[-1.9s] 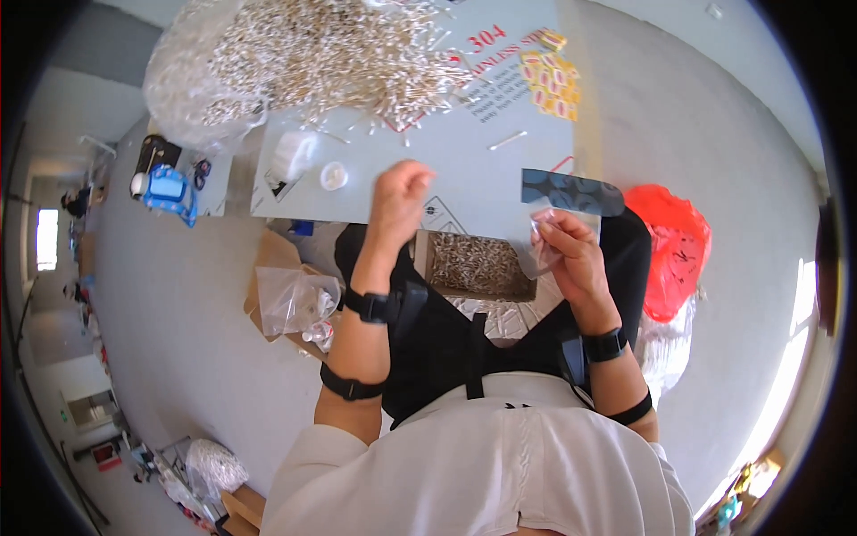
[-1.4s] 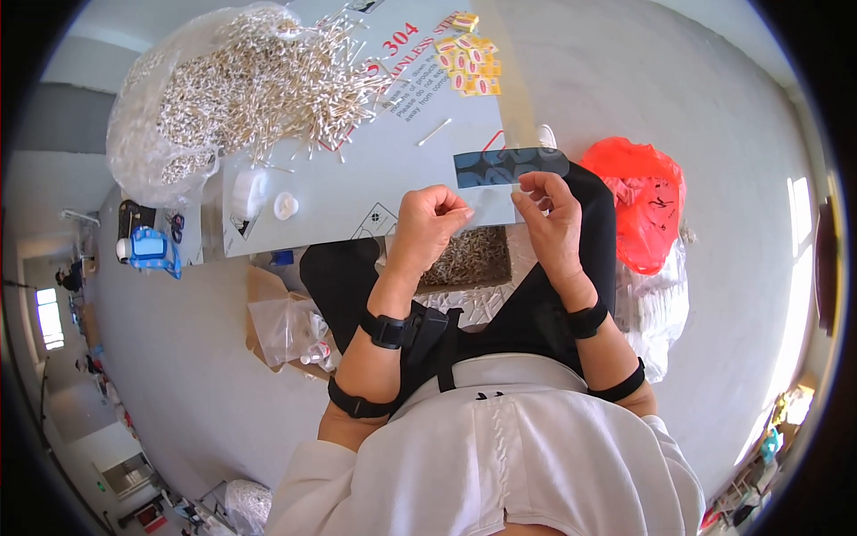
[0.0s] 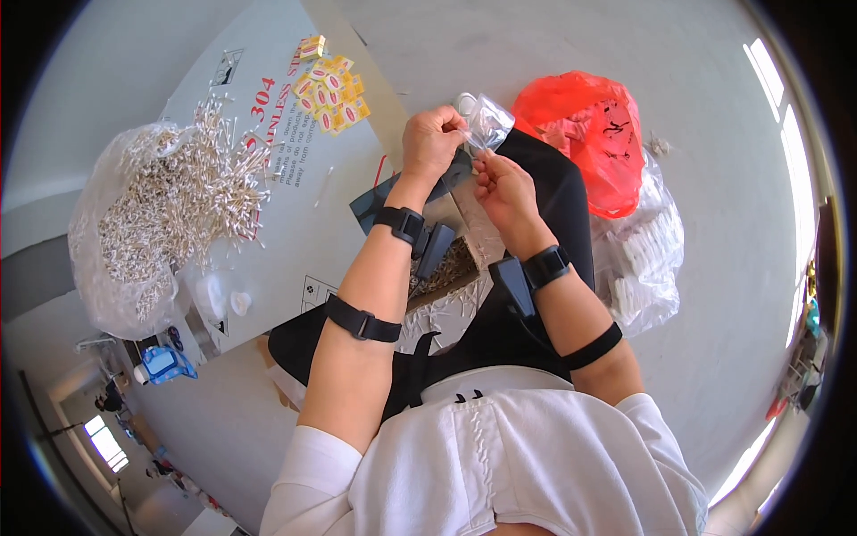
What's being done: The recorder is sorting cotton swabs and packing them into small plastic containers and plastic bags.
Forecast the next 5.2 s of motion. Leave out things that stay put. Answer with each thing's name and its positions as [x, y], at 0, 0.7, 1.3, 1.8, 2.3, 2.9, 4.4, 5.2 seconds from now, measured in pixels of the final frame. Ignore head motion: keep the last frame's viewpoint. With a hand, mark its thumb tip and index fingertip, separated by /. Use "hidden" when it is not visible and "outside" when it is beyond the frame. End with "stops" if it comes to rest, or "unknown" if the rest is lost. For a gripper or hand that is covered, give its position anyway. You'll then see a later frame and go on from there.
small clear plastic bag: [485, 123] [476, 147] [453, 162] [455, 163] [440, 168] stops
left hand: [463, 131]/[461, 127] [449, 143]/[451, 138] [423, 157]/[417, 155] [427, 157]/[419, 153] [290, 212]/[268, 207] [269, 211]/[259, 194] [271, 210]/[258, 183] [337, 226]/[322, 213]
right hand: [484, 149]/[479, 156] [474, 166]/[473, 171] [437, 194]/[450, 198] [447, 191]/[465, 201] [383, 199]/[381, 182] [352, 216]/[345, 205] [370, 196]/[356, 171] [360, 238]/[353, 232]

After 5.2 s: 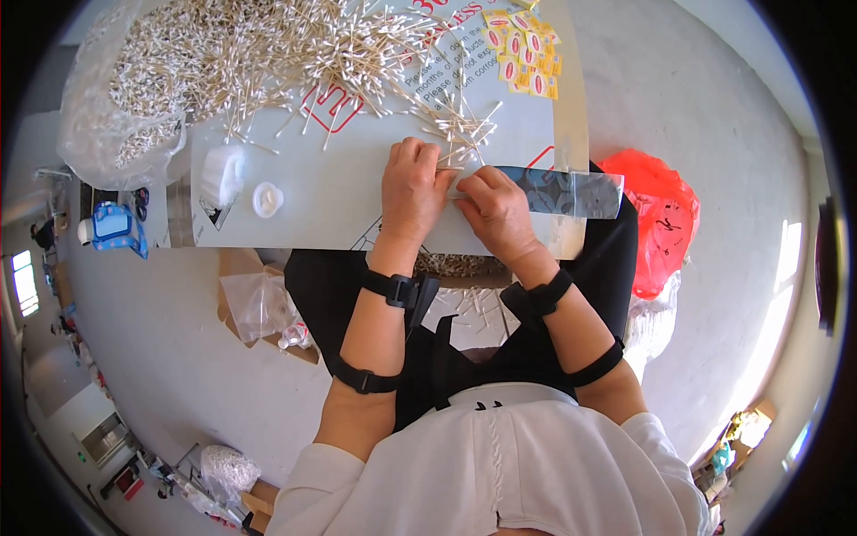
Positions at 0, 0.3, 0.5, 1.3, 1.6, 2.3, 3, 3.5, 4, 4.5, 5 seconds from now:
small bunch of cotton swabs: [458, 139] [456, 149] [459, 147] [467, 172] [453, 173] [456, 170] [458, 169] [468, 167] [463, 171] [471, 186] [474, 190]
left hand: [443, 175]/[440, 153] [422, 170]/[425, 153] [425, 163]/[429, 154] [458, 199]/[451, 167] [431, 185]/[431, 171] [445, 233]/[441, 218] [433, 164]/[439, 153] [449, 166]/[449, 163] [439, 162]/[441, 159] [452, 188]/[459, 176] [485, 221]/[460, 169]
right hand: [464, 201]/[465, 193] [483, 173]/[496, 169] [494, 147]/[498, 148] [462, 124]/[463, 110] [471, 165]/[472, 152] [481, 181]/[485, 170] [481, 170]/[481, 166] [481, 170]/[481, 155] [490, 150]/[500, 150] [508, 160]/[511, 163] [477, 162]/[476, 160]

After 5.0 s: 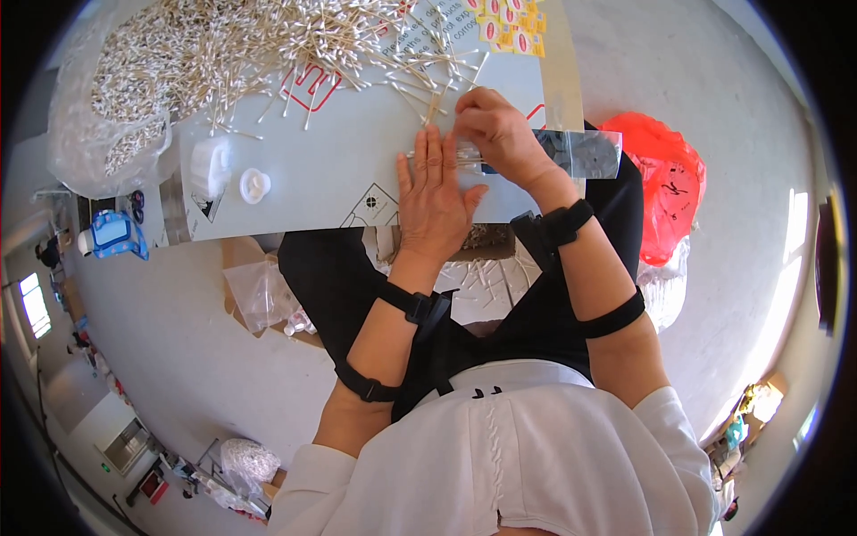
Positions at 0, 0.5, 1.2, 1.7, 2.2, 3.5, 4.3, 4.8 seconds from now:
left hand: [478, 189]/[446, 136] [433, 149]/[401, 116] [442, 153]/[446, 141] [443, 161]/[444, 154] [448, 146]/[449, 144] [423, 180]/[418, 184] [455, 181]/[452, 164] [414, 195]/[411, 186]
right hand: [464, 127]/[462, 125] [503, 140]/[496, 118] [488, 161]/[491, 153] [495, 159]/[496, 152] [508, 153]/[506, 146] [467, 151]/[471, 146] [516, 143]/[519, 137] [506, 177]/[508, 169]

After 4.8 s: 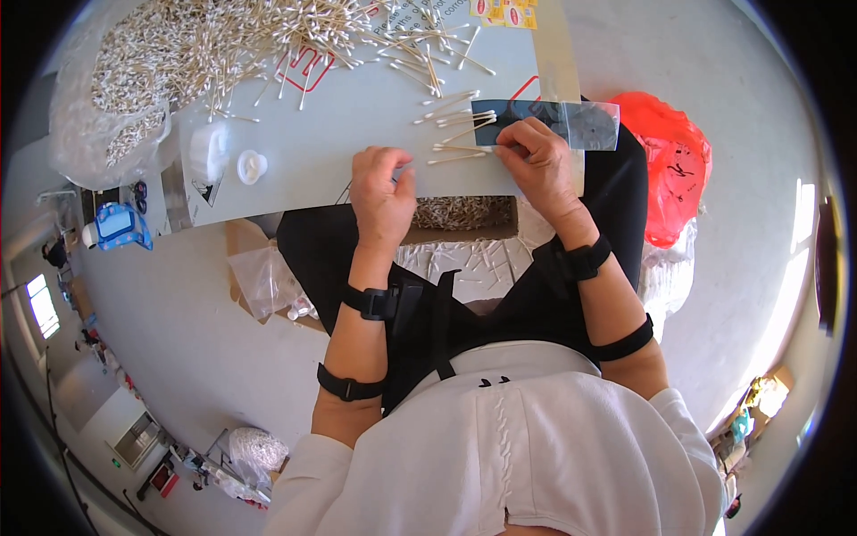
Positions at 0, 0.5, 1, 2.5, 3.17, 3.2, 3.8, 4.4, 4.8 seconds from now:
left hand: [410, 171]/[406, 161] [437, 168]/[435, 166] [439, 170]/[438, 168] [423, 101]/[410, 75] [428, 95]/[425, 94] [425, 90]/[418, 90] [407, 82]/[403, 80] [394, 88]/[393, 88] [421, 133]/[417, 129]
right hand: [502, 150]/[504, 142] [496, 152]/[500, 147] [503, 147]/[505, 144] [510, 96]/[495, 79] [504, 83]/[508, 82] [502, 87]/[507, 85] [492, 102]/[495, 98] stops

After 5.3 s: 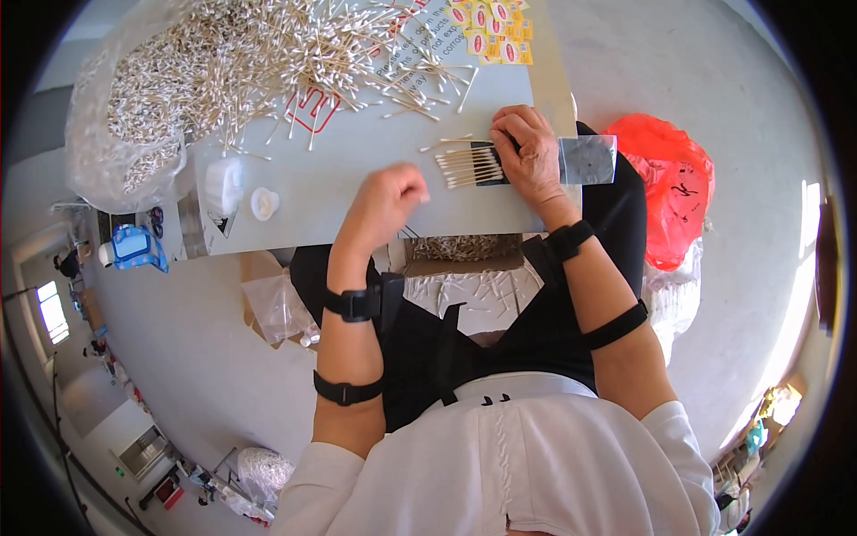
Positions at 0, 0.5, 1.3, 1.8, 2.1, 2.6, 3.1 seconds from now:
left hand: [419, 193]/[417, 186] [403, 132]/[400, 117] [439, 130]/[425, 106] [448, 144]/[443, 124] [448, 151]/[449, 149] [464, 158]/[457, 122] [479, 160]/[454, 114]
right hand: [494, 133]/[498, 133] [493, 137]/[496, 134] [516, 121]/[509, 102] [526, 107]/[507, 92] [495, 122]/[493, 106] [479, 120]/[481, 120] [512, 114]/[503, 105]

